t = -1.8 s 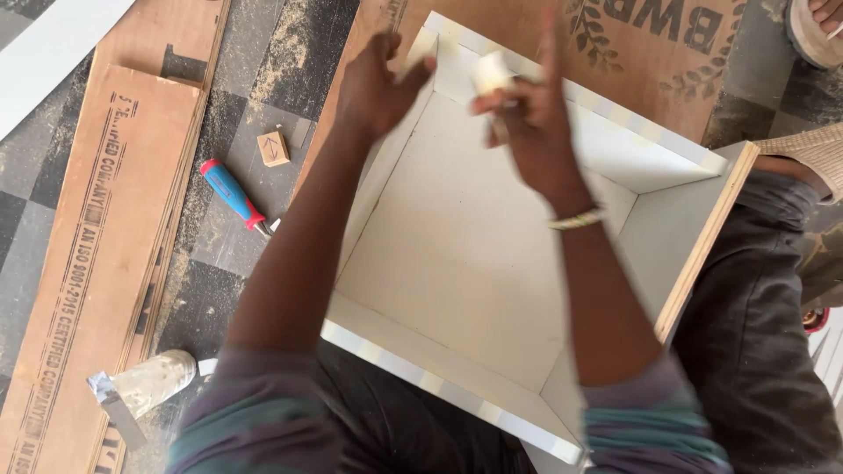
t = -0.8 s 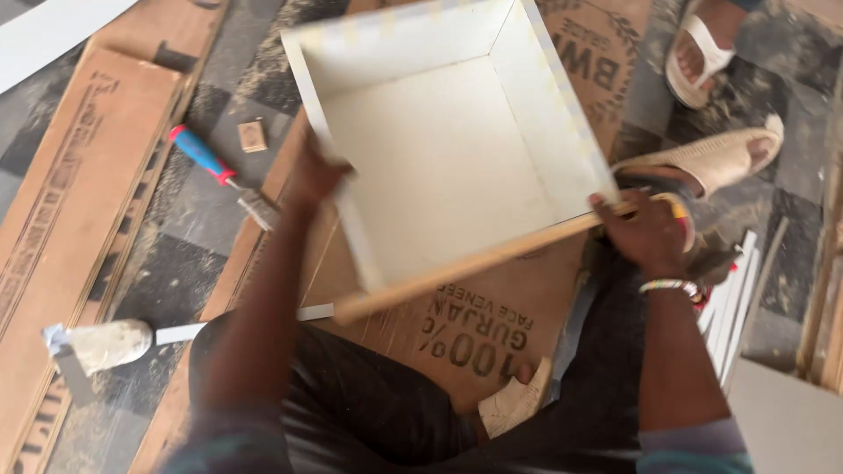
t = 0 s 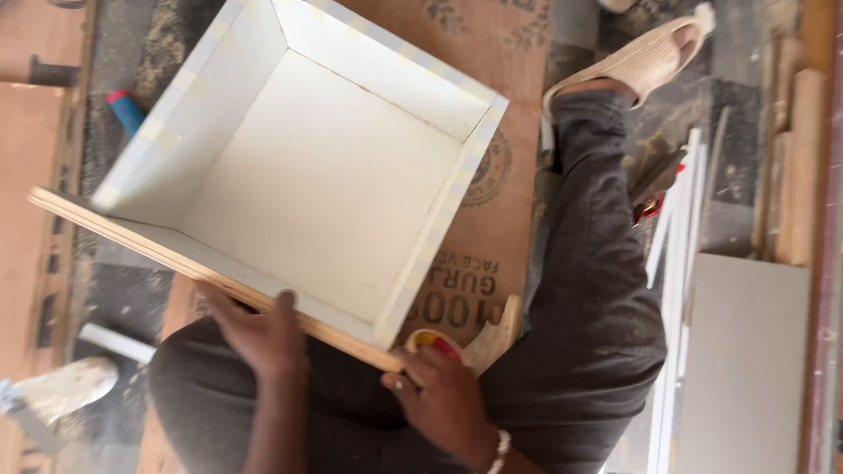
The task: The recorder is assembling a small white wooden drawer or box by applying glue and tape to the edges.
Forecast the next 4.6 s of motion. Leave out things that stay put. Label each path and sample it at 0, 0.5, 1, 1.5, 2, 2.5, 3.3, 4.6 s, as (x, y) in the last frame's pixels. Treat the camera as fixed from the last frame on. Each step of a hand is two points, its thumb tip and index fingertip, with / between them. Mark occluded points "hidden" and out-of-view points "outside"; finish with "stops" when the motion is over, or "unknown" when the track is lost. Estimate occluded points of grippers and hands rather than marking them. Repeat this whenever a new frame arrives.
white wooden drawer: (303, 178) (314, 182) (317, 168) (313, 186) (324, 188) (357, 178) (357, 178) (351, 228)
masking tape roll: (436, 353) (340, 360) (547, 172) (539, 182) (547, 208) (535, 262) (456, 300) (501, 284)
wooden-handled hammer: outside outside outside outside outside outside outside (573, 254)
left hand: (291, 293)/(198, 278) (229, 224)/(177, 156) (362, 207)/(339, 159) (467, 225)/(467, 214) (468, 237)/(466, 224) (447, 273)/(442, 227) outside (502, 235)/(497, 213)
right hand: (386, 377)/(398, 348) (347, 387)/(329, 372) (521, 183)/(523, 172) (514, 187)/(524, 178) (514, 202)/(525, 196) (531, 238)/(525, 229) (488, 292)/(486, 275) (570, 300)/(591, 254)

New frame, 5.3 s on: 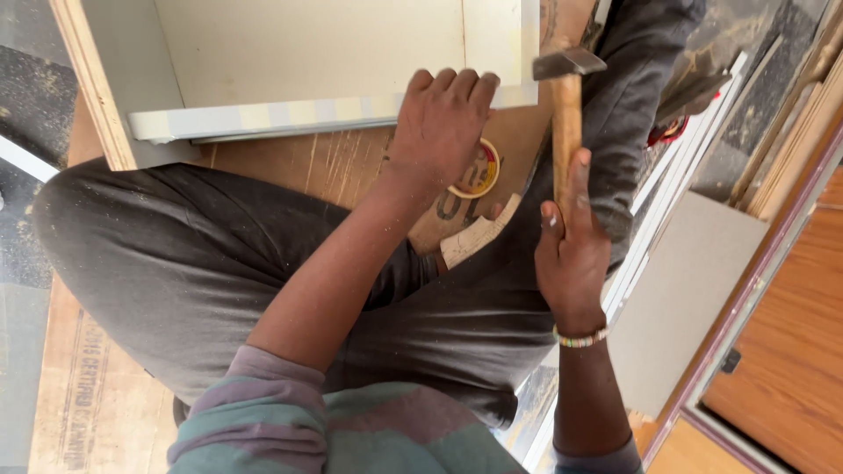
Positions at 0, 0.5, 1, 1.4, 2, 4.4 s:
white wooden drawer: (303, 66) (305, 66) (307, 63) (305, 61) (290, 49) outside
masking tape roll: (474, 169) (474, 169) (474, 169) (474, 169) (474, 169) (578, 15)
wooden-handled hammer: (568, 151) (564, 156) (589, 154) (571, 155) (526, 269) hidden
left hand: (481, 109)/(483, 81) (483, 113)/(484, 86) (484, 111)/(486, 85) (487, 107)/(486, 80) (482, 131)/(502, 78) (139, 226)/(36, 188)
right hand: (546, 204)/(584, 153) (557, 212)/(592, 157) (562, 217)/(604, 162) (563, 212)/(604, 155) (519, 291)/(547, 239) (506, 4)/outside

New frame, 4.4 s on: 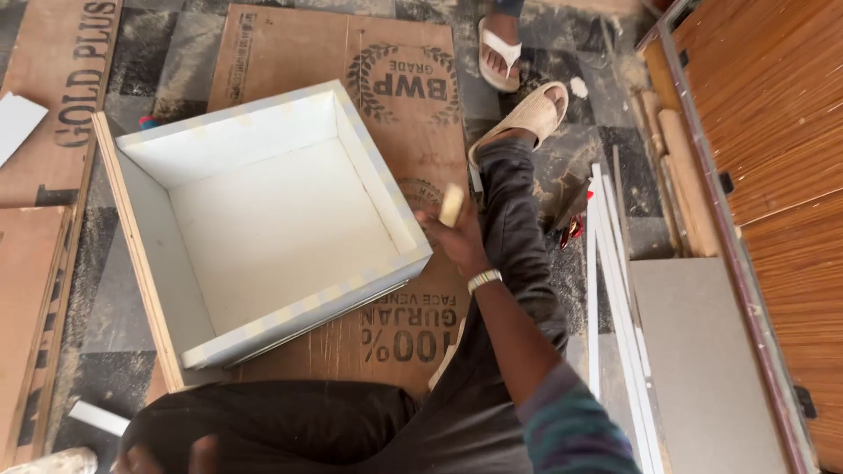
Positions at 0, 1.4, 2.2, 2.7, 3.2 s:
white wooden drawer: (263, 237) (254, 220) (262, 233) (332, 194) (322, 197)
masking tape roll: (452, 205) (397, 162) (403, 173) (463, 214) (440, 253)
right hand: (419, 214)/(436, 204) (382, 197)/(412, 163) (394, 202)/(418, 174) (443, 241)/(474, 225) (465, 257)/(462, 263)

